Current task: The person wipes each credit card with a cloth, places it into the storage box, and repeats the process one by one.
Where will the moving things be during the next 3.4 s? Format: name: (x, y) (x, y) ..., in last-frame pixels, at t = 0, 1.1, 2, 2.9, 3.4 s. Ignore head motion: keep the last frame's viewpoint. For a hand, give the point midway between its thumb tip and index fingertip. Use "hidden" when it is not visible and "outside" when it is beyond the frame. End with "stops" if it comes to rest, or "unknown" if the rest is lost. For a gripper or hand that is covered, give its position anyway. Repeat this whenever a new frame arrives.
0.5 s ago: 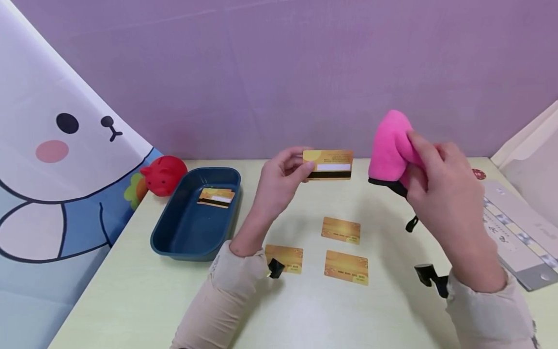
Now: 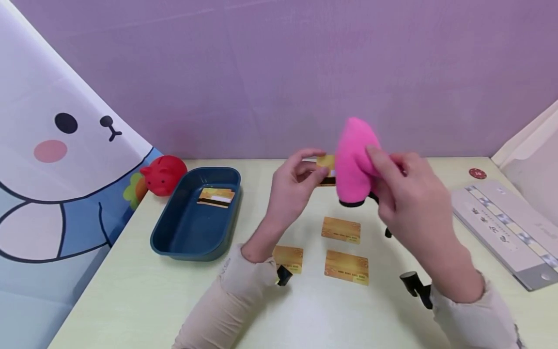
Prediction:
pink cloth with black trim: (357, 161) (383, 159) (352, 166) (385, 158) (390, 155)
gold credit card: (329, 171) (320, 156) hidden (338, 166) (242, 148)
left hand: (324, 162) (302, 149) (331, 171) (315, 156) (234, 138)
right hand: (371, 163) (398, 159) (354, 176) (399, 157) (409, 153)

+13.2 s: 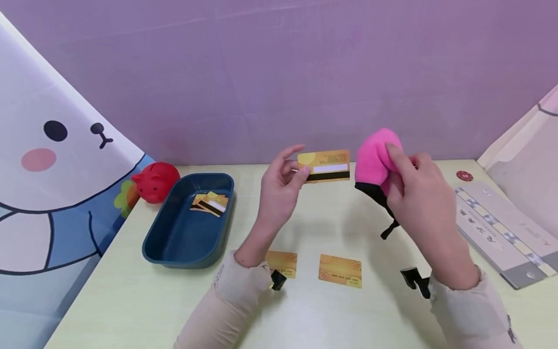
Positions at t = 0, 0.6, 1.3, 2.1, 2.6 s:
pink cloth with black trim: (377, 164) (346, 172) (347, 175) (367, 174) (381, 167)
gold credit card: (323, 166) hidden hidden (336, 182) (294, 166)
left hand: (307, 159) (322, 174) (328, 180) (324, 175) (282, 159)
right hand: (388, 160) (353, 176) (350, 182) (379, 170) (395, 161)

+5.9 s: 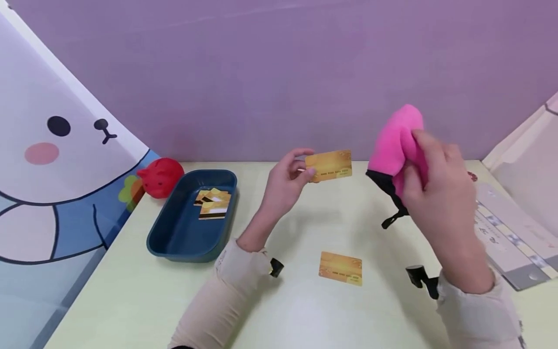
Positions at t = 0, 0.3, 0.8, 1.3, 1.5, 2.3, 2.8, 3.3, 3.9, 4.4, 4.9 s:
pink cloth with black trim: hidden (354, 162) (349, 162) (350, 168) (354, 167) (375, 160) (338, 177) (331, 183) (339, 182) (364, 178) (364, 177)
gold credit card: hidden (325, 171) (326, 171) (327, 170) (328, 170) (328, 165) hidden hidden (315, 179) (313, 168) (313, 161)

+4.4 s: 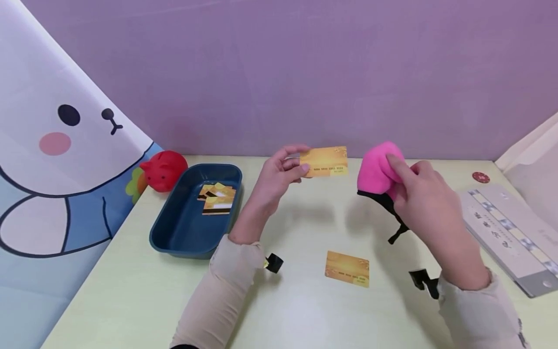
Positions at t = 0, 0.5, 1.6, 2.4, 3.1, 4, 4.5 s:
pink cloth with black trim: (380, 174) (380, 172) (387, 154) (355, 167) (380, 166) (351, 172) (359, 174)
gold credit card: (323, 162) (324, 154) (339, 171) (331, 167) (325, 163) (330, 172) (333, 177)
left hand: (308, 158) (313, 158) (324, 163) (334, 169) (310, 158) (331, 173) (332, 170)
right hand: (392, 174) (395, 172) (400, 156) (357, 175) (390, 166) (354, 180) (367, 175)

